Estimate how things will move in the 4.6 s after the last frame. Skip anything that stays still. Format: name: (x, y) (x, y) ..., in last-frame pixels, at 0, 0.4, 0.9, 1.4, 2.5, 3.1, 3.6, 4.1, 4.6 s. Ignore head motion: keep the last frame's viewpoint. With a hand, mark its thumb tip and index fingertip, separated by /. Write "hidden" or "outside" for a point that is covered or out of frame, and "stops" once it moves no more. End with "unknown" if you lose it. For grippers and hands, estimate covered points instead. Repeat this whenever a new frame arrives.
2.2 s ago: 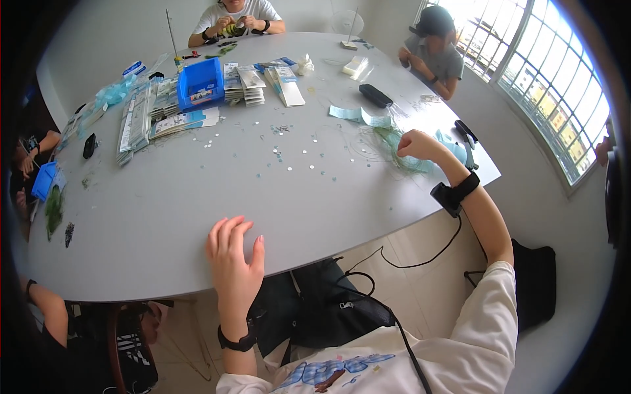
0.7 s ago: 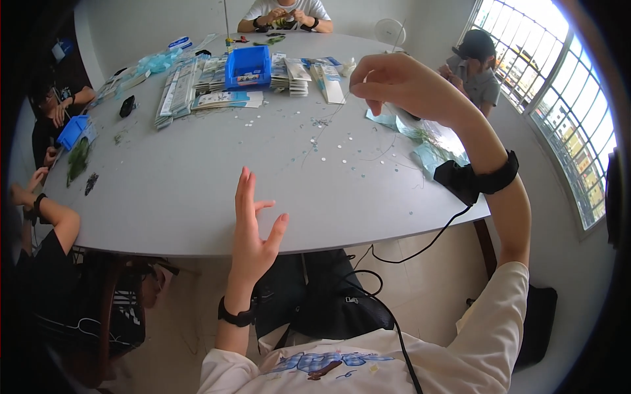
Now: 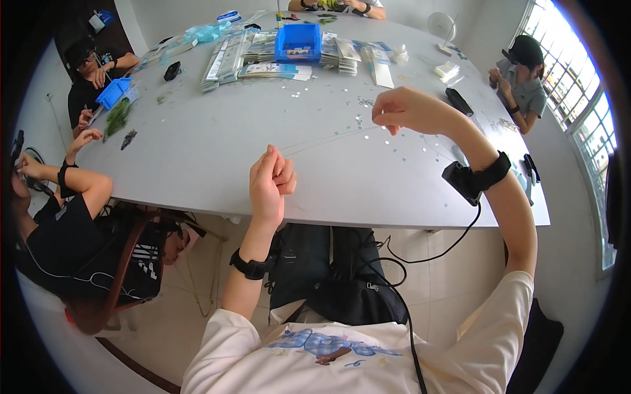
thin green thread: (327, 139) (360, 129) (346, 145) (301, 150) (369, 149) (325, 143) (362, 160) (353, 150) (345, 140)
left hand: (273, 145)/(272, 174) (260, 149)/(282, 154) (278, 152)/(292, 139) (285, 153)/(301, 167) (289, 154)/(300, 175) (305, 162)/(307, 176) (311, 171)/(311, 179) unknown
right hand: (379, 119)/(380, 121) (450, 108)/(450, 111) (492, 98)/(501, 83) (317, 146)/(315, 147) (395, 118)/(394, 116) (344, 90)/(347, 91) (335, 91)/(341, 93) (331, 89)/(339, 92) (339, 86)/(344, 88)

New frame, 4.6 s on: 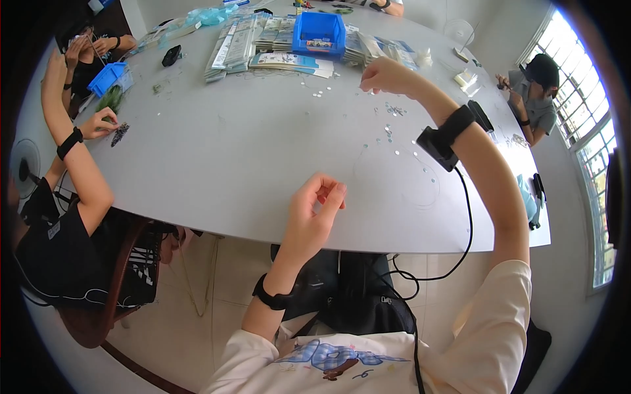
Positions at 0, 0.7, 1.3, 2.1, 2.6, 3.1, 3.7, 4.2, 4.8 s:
thin green thread: (380, 158) (365, 151) (391, 163) (365, 177) (372, 184) (366, 181) (365, 181) (363, 181) (383, 192)
small metal ring: (361, 88) (429, 198) (428, 231) (424, 221) (410, 227) (397, 223) (392, 229) (376, 224) (423, 259)
left hand: (343, 189)/(341, 196) (338, 210)/(326, 183) (406, 214)/(418, 191) (383, 217)/(383, 198) (397, 233)/(401, 227) (389, 226)/(387, 225) (383, 233)/(381, 231) (370, 224)/(369, 227) (423, 254)/(424, 256)
right hand: (363, 88)/(367, 89) (437, 200)/(438, 190) (437, 233)/(436, 229) (432, 224)/(435, 216) (419, 229)/(419, 220) (408, 231)/(405, 220) (398, 233)/(400, 228) (389, 252)/(391, 245) (438, 256)/(440, 248)

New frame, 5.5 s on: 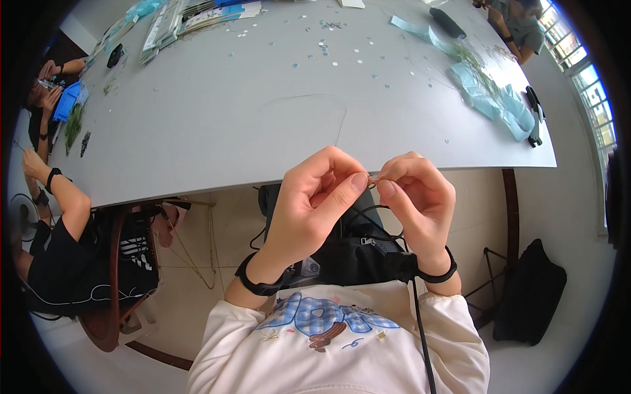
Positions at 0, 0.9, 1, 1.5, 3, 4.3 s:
thin green thread: (343, 104) (350, 114) (351, 116) (356, 118) (364, 133) (366, 136)
small metal ring: (371, 183) (366, 187) (364, 189) (366, 191) (366, 204) (358, 211)
left hand: (361, 176)/(360, 183) (355, 186)/(352, 194) (355, 186)/(352, 194) (355, 191)/(351, 199) (354, 209)/(349, 208) (345, 211)/(341, 214)
right hand: (381, 186)/(386, 177) (373, 194)/(379, 183) (373, 195)/(377, 186) (375, 196)/(376, 188) (374, 202)/(377, 195) (365, 213)/(369, 200)

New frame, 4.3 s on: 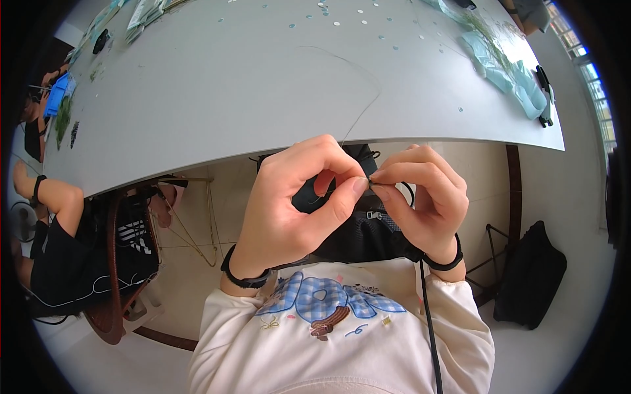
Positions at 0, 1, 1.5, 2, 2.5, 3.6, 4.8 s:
thin green thread: (377, 97) (377, 96) (381, 94) (381, 96) (377, 97) (375, 96) (346, 125)
small metal ring: (369, 182) (368, 174) (364, 163) (360, 157) (330, 133) (351, 167) (322, 160)
left hand: (354, 182)/(349, 185) (362, 178)/(355, 183) (353, 165)/(351, 170) (350, 158)/(348, 163) (316, 135)/(326, 142) (338, 167)/(332, 172) (310, 167)/(305, 169)
right hand: (375, 185)/(382, 169) (375, 182)/(379, 166) (342, 192)/(341, 179) (337, 186)/(322, 182) (333, 170)/(326, 140) (370, 169)/(370, 149) (323, 61)/(329, 56)

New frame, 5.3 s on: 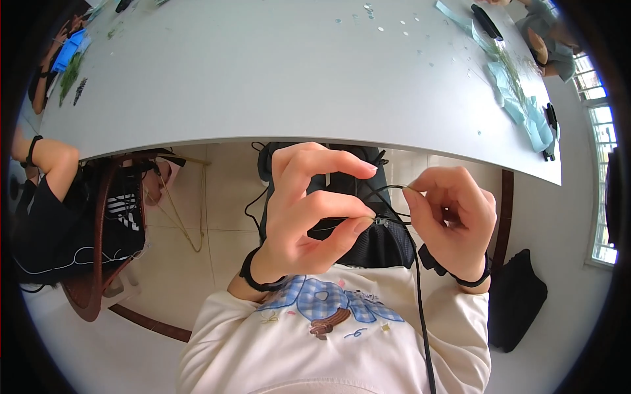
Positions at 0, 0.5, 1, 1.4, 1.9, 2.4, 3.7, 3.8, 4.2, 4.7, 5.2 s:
thin green thread: (388, 189) (392, 228) (381, 223) (382, 234) (383, 238) (384, 225) (381, 211) (381, 216) (389, 217) (383, 222) (387, 224)
small metal ring: (375, 220) (385, 232) (379, 233) (378, 243) (377, 244) (380, 217) (380, 204) (382, 205) (387, 227) (382, 216) (385, 233)
left hand: (363, 216)/(363, 212) (370, 225)/(370, 220) (370, 221)/(371, 222) (369, 232)/(370, 233) (369, 233)/(367, 234) (365, 213)/(369, 211) (367, 206)/(371, 202) (366, 204)/(374, 200) (373, 224)/(381, 221) (368, 216)/(375, 212) (371, 228)/(378, 228)
right hand: (409, 194)/(418, 188) (407, 218)/(413, 215) (389, 236)/(389, 225) (396, 241)/(398, 233) (394, 242)/(393, 234) (396, 233)/(404, 226) (383, 225)/(384, 219) (384, 229)/(387, 222) (402, 210)/(403, 207) (387, 232)/(385, 228) (401, 223)/(403, 222)

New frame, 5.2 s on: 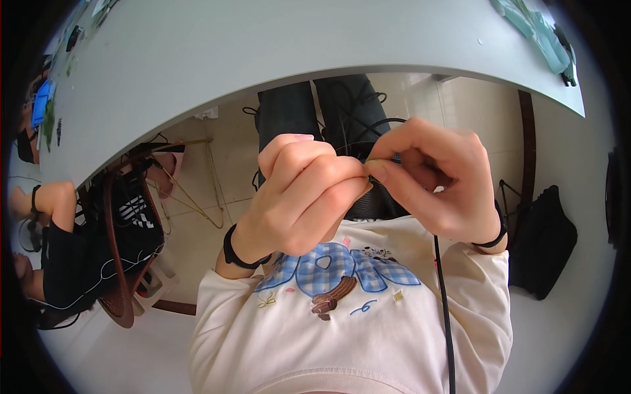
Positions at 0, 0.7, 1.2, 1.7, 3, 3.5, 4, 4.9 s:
thin green thread: (368, 171) (361, 184) (357, 173) (356, 178) (360, 202) (353, 182) (353, 199) (351, 186)
small metal ring: (370, 183) (357, 169) (365, 190) (352, 179) (357, 186) (358, 198) (353, 189) (349, 182)
left hand: (352, 179)/(356, 178) (343, 167)/(345, 164) (349, 182)/(353, 189) (344, 178)/(339, 174) (342, 184)/(342, 181) (348, 196)/(344, 193) (338, 187)/(339, 183) (339, 180)/(336, 178)
right hand: (387, 167)/(388, 166) (379, 204)/(381, 198) (367, 166)/(372, 166) (364, 185)/(368, 186) (380, 217)/(378, 211) (364, 176)/(368, 173) (371, 212)/(369, 205) (359, 198)/(360, 199)

